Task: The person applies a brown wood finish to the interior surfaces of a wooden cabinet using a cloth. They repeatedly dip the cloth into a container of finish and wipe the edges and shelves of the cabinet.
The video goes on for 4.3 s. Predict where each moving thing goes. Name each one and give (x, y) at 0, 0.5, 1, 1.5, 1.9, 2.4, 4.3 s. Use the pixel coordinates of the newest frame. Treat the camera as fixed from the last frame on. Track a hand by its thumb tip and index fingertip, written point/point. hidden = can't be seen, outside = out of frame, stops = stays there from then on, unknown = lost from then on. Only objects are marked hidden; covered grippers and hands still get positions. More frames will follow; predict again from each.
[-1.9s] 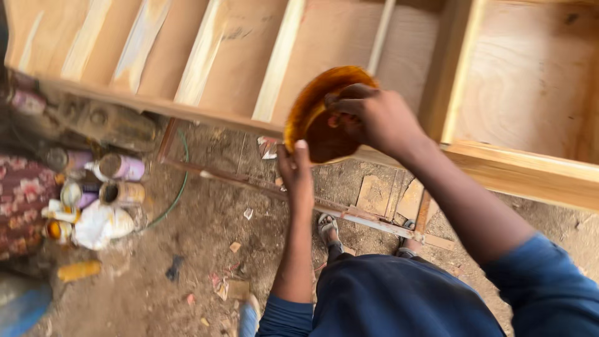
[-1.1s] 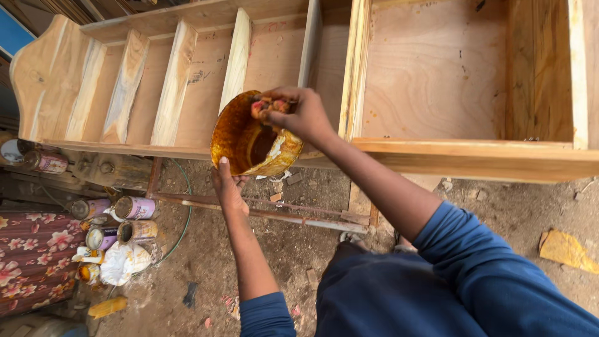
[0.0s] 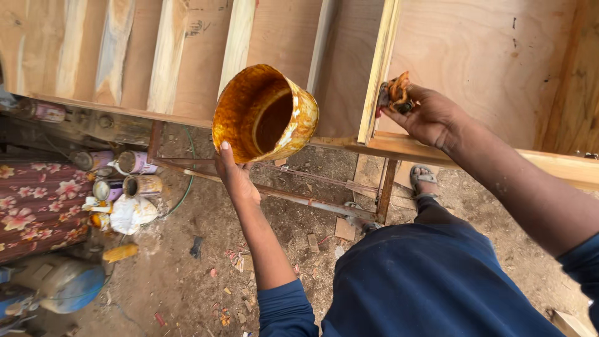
stained orange-red rag: (395, 95) (391, 106) (384, 115) (403, 25) (390, 83) (381, 118) hidden
left hand: (223, 143)/(220, 137) (223, 136)/(217, 133) (225, 126)/(216, 130) (223, 125)/(214, 130) (221, 120)/(212, 126) (218, 119)/(212, 124) (223, 116)/(217, 118)
right hand: (407, 82)/(394, 87) (388, 111)/(390, 107) (384, 111)/(384, 112) (393, 12)/(393, 12) (378, 66)/(377, 73) (371, 109)/(374, 113) unknown

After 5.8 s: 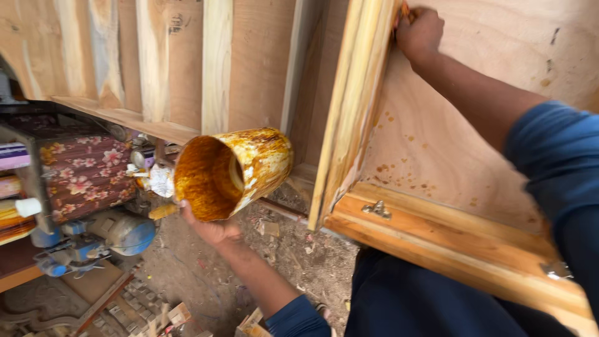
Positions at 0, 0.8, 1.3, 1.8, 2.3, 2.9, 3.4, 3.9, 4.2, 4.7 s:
stained orange-red rag: (402, 17) (358, 185) (361, 155) (364, 149) (361, 165) (370, 105) (345, 194) (347, 189) (338, 206) (350, 184)
left hand: (176, 195)/(178, 174) (179, 206)/(182, 188) (179, 210)/(184, 189) (174, 211)/(182, 191) (176, 212)/(181, 190) (181, 210)/(185, 190) stops
right hand: (388, 18)/(391, 19) (344, 178)/(348, 178) (350, 148)/(352, 148) (352, 138)/(353, 140) (350, 154)/(353, 153) (359, 94)/(366, 89) (338, 185)/(338, 184) (342, 195)/(344, 186) (338, 218)/(338, 205) (344, 191)/(346, 180)

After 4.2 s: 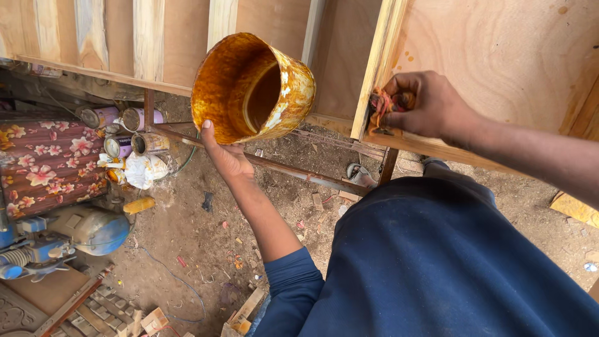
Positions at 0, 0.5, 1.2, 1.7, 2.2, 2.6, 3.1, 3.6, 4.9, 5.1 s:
amber-stained plastic tub: (253, 89) (252, 90) (250, 93) (250, 91) (251, 91) (251, 90) (251, 88) (255, 91) (254, 100) (254, 106)
stained orange-red rag: (386, 108) (389, 97) (402, 44) (407, 29) (375, 126) (396, 80) (356, 171) (355, 154) outside outside
left hand: (207, 124)/(205, 116) (208, 126)/(205, 115) (204, 126)/(204, 116) (205, 125)/(200, 116) (206, 125)/(201, 117) (207, 126)/(202, 120) (208, 123)/(207, 114) (217, 115)/(226, 117) (211, 129)/(209, 119) (209, 130)/(206, 121)
right hand: (385, 121)/(386, 107) (383, 105)/(383, 95) (390, 47)/(394, 42) (395, 26)/(397, 28) (377, 136)/(377, 122) (395, 96)/(398, 78) (377, 184)/(353, 172) (368, 169)/(349, 163) outside outside

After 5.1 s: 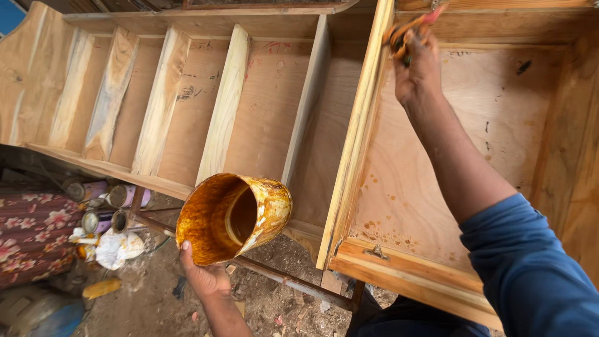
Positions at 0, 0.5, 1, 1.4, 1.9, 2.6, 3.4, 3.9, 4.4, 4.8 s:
amber-stained plastic tub: (234, 217) (232, 220) (232, 218) (235, 216) (235, 214) (233, 214) (235, 206) (235, 210) (237, 204) (238, 204)
stained orange-red rag: (408, 34) (397, 6) outside outside outside outside (364, 36) outside (363, 46) (332, 168)
left hand: (187, 243)/(187, 229) (184, 242)/(187, 227) (179, 234)/(188, 214) (185, 240)/(188, 228) (186, 240)/(188, 228) (184, 237)/(187, 218) (191, 235)/(195, 224) (194, 233)/(194, 221) (197, 234)/(197, 228) (202, 230)/(206, 227)
right hand: (411, 31)/(417, 24) (398, 20)/(396, 10) outside outside outside outside (364, 40)/(360, 30) outside (375, 43)/(363, 41) (351, 172)/(331, 167)

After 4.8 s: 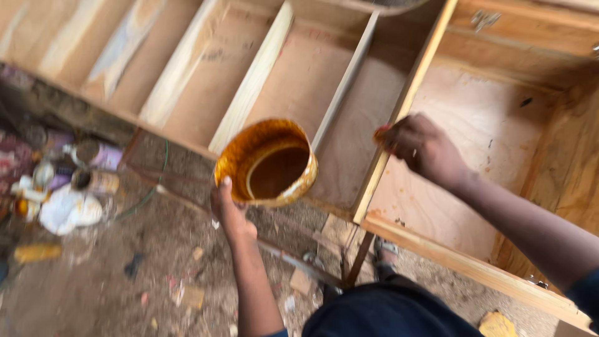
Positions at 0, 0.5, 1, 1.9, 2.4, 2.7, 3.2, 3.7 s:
stained orange-red rag: (385, 136) (368, 161) (350, 213) (363, 215) (354, 228) (348, 232) (364, 300) (316, 256)
left hand: (227, 180)/(226, 180) (230, 177)/(232, 183) (228, 180)/(228, 193) (231, 182)/(227, 193) (232, 181)/(232, 186) (234, 185)/(229, 190) (235, 186)/(228, 193) (219, 180)/(220, 181)
right hand: (402, 143)/(385, 134) (365, 164)/(366, 159) (357, 223)/(352, 211) (360, 222)/(361, 219) (349, 231)/(349, 232) (345, 231)/(344, 232) (365, 297)/(378, 297) (322, 262)/(327, 246)

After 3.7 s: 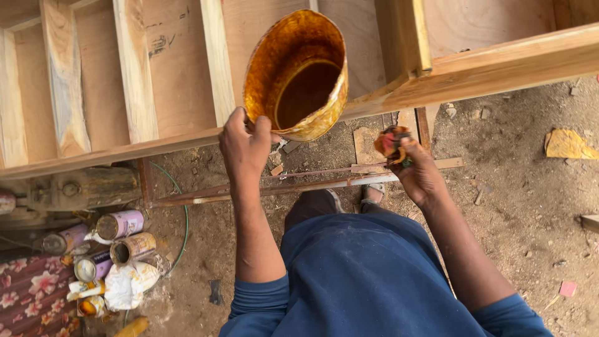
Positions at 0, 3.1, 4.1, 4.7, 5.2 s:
amber-stained plastic tub: (296, 76) (218, 135) (238, 129) (205, 114) (211, 113)
stained orange-red rag: (393, 144) (442, 113) (330, 160) (322, 136) (213, 113)
left hand: (260, 116)/(261, 121) (173, 130)/(173, 134) (199, 139)/(190, 148) (168, 130)/(161, 143) (169, 129)/(167, 143)
right hand: (405, 141)/(396, 131) (438, 117)/(446, 107) (326, 136)/(326, 124) (323, 135)/(329, 117) (215, 119)/(204, 98)

